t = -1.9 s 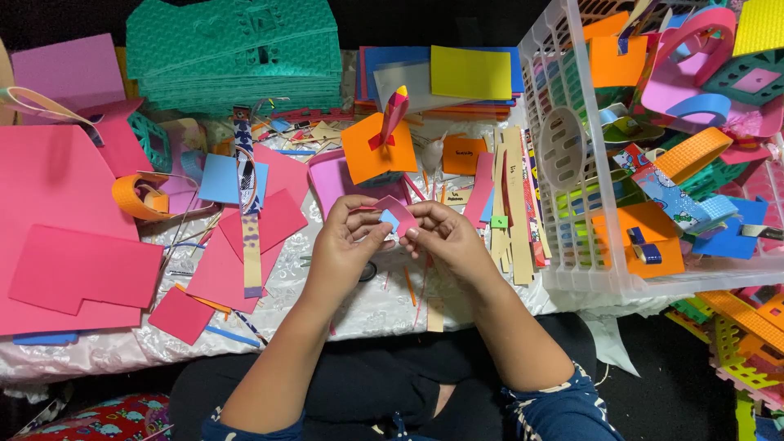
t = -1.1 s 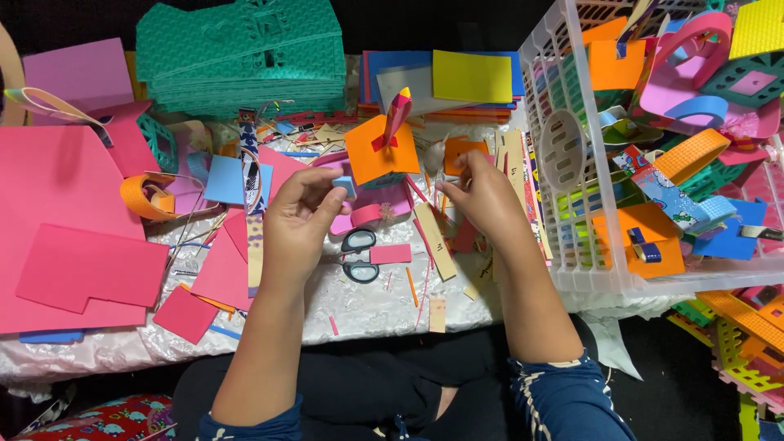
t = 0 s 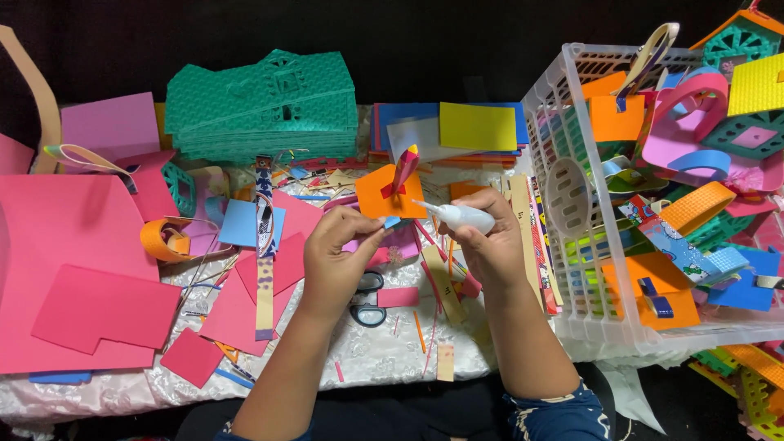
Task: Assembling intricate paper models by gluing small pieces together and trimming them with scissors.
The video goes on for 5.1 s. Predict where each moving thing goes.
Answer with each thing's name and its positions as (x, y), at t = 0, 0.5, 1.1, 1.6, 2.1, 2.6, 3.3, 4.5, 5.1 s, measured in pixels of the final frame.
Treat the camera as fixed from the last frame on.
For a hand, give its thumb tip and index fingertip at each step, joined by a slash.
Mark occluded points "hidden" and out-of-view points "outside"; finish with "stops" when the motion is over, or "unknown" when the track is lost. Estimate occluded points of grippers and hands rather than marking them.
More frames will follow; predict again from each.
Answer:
white glue bottle: (466, 218) (480, 220) (473, 230) stops
right hand: (460, 230)/(462, 202) (484, 219)/(454, 208) (470, 230)/(454, 219) stops

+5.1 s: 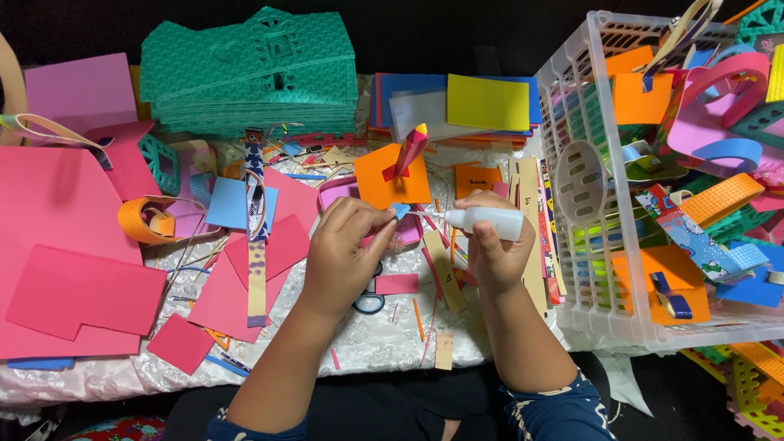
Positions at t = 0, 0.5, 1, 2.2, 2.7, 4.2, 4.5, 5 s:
white glue bottle: (488, 222) (488, 221) (481, 227) (498, 226) (497, 226) (512, 233) (507, 234) (504, 236)
left hand: (391, 220)/(393, 216) (391, 220)/(393, 216) (392, 221)/(394, 217) (405, 221)/(401, 210) (403, 221)/(399, 210) (403, 221)/(409, 219) (411, 224)/(408, 232) (406, 222)/(402, 229)
right hand: (482, 224)/(468, 209) (483, 221)/(472, 207) (473, 230)/(458, 216) (491, 231)/(477, 214) (489, 232)/(473, 215) (507, 242)/(494, 219) (498, 246)/(484, 221) (495, 249)/(479, 224)

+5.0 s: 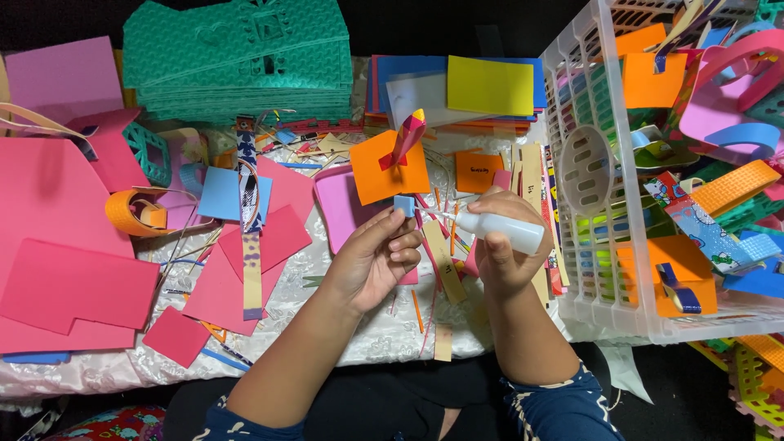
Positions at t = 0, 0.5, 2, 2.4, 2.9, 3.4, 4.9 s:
small light blue foam square: (404, 206) (399, 203) (331, 192) (320, 189) (323, 191) (360, 205) (392, 213)
short pink strip with patterned back: (409, 277) (409, 277) (409, 277) (409, 277) hidden hidden (428, 223)
white glue bottle: (502, 230) (499, 231) (439, 167) stops
left hand: (403, 212)/(399, 219) (400, 209)/(390, 221) (333, 202)/(312, 202) (323, 197)/(300, 198) (327, 199)/(303, 200) (361, 211)/(346, 209) (385, 220)/(379, 224)
right hand: (494, 240)/(478, 214) (489, 240)/(474, 216) (437, 175)/(447, 155) (445, 186)/(458, 136) (385, 281)/(379, 260) (400, 276)/(389, 261) (411, 234)/(427, 227)

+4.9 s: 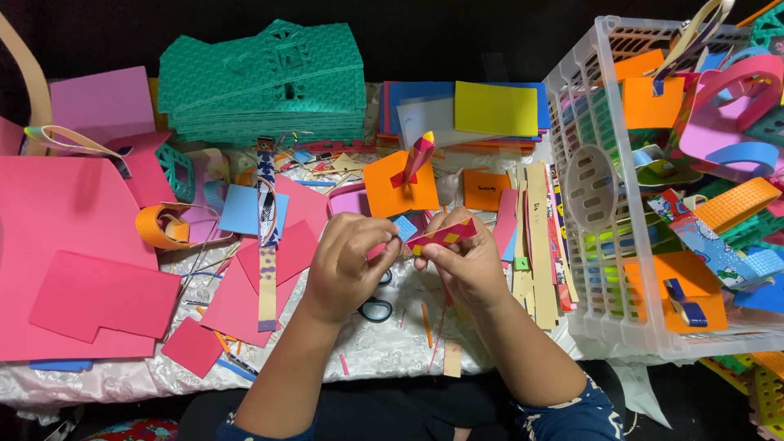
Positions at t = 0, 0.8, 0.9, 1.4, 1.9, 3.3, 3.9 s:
left hand: (397, 235)/(392, 238) (399, 237)/(394, 254) (398, 237)/(392, 255) (400, 239)/(395, 256) (401, 250)/(401, 260) (408, 255)/(406, 259) (416, 267)/(415, 259)

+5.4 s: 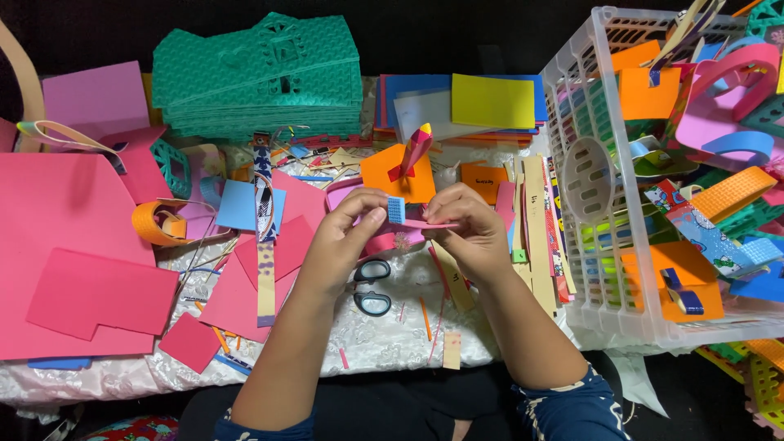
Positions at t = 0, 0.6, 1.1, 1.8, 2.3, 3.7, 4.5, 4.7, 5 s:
small light blue foam square: (396, 211) (383, 215) (403, 223) (404, 226) (404, 226) (402, 234) (407, 223) (402, 223) (399, 230)
short pink strip with patterned back: (426, 225) (412, 215) (426, 213) (424, 214) (421, 214) (410, 219) (416, 223) stops
left hand: (380, 210)/(391, 207) (378, 215)/(380, 215) (398, 226)/(397, 225) (399, 230)/(399, 227) (399, 231)/(399, 227) (396, 240)/(396, 234) (403, 226)/(405, 222) (401, 226)/(405, 222) (402, 236)/(403, 228)
right hand: (423, 228)/(431, 221) (411, 218)/(414, 209) (418, 217)/(423, 208) (419, 219)/(423, 202) (418, 218)/(439, 200) (405, 240)/(415, 226) (410, 228)/(422, 220) (408, 232)/(423, 226) (413, 229)/(424, 226)

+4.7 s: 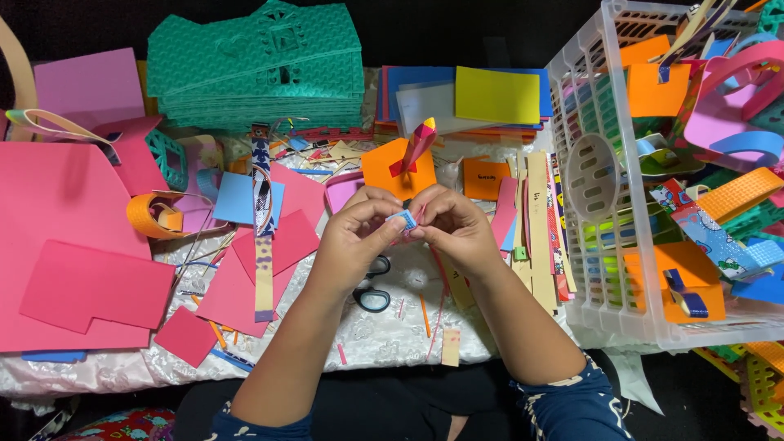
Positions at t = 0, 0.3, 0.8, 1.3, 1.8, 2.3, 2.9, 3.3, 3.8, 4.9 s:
small light blue foam square: (404, 220) (401, 228) (400, 233) (394, 238) (390, 239) (399, 238) (410, 235) (370, 217) (363, 224) (303, 231)
short pink strip with patterned back: (416, 219) (416, 223) (412, 227) (404, 228) (398, 227) (405, 224) (411, 221) (370, 229) (355, 233) (278, 234)
black-handled scissors: (368, 283) (368, 283) (368, 283) (368, 283) (368, 283) (368, 283) (368, 283) (368, 283) (367, 285) (384, 260)
left hand: (403, 223)/(407, 219) (405, 233)/(406, 226) (403, 237)/(406, 233) (399, 244)/(400, 238) (393, 243)/(389, 236) (399, 222)/(393, 228) (408, 253)/(410, 207) (383, 233)/(371, 198) (379, 243)/(360, 202) (307, 257)/(277, 201)
right hand: (410, 229)/(426, 224) (416, 227)/(427, 224) (411, 231)/(419, 227) (404, 235)/(410, 233) (401, 238)/(404, 234) (410, 221)/(415, 198) (421, 224)/(432, 213) (405, 242)/(402, 229) (375, 289)/(366, 279) (388, 279)/(384, 241)

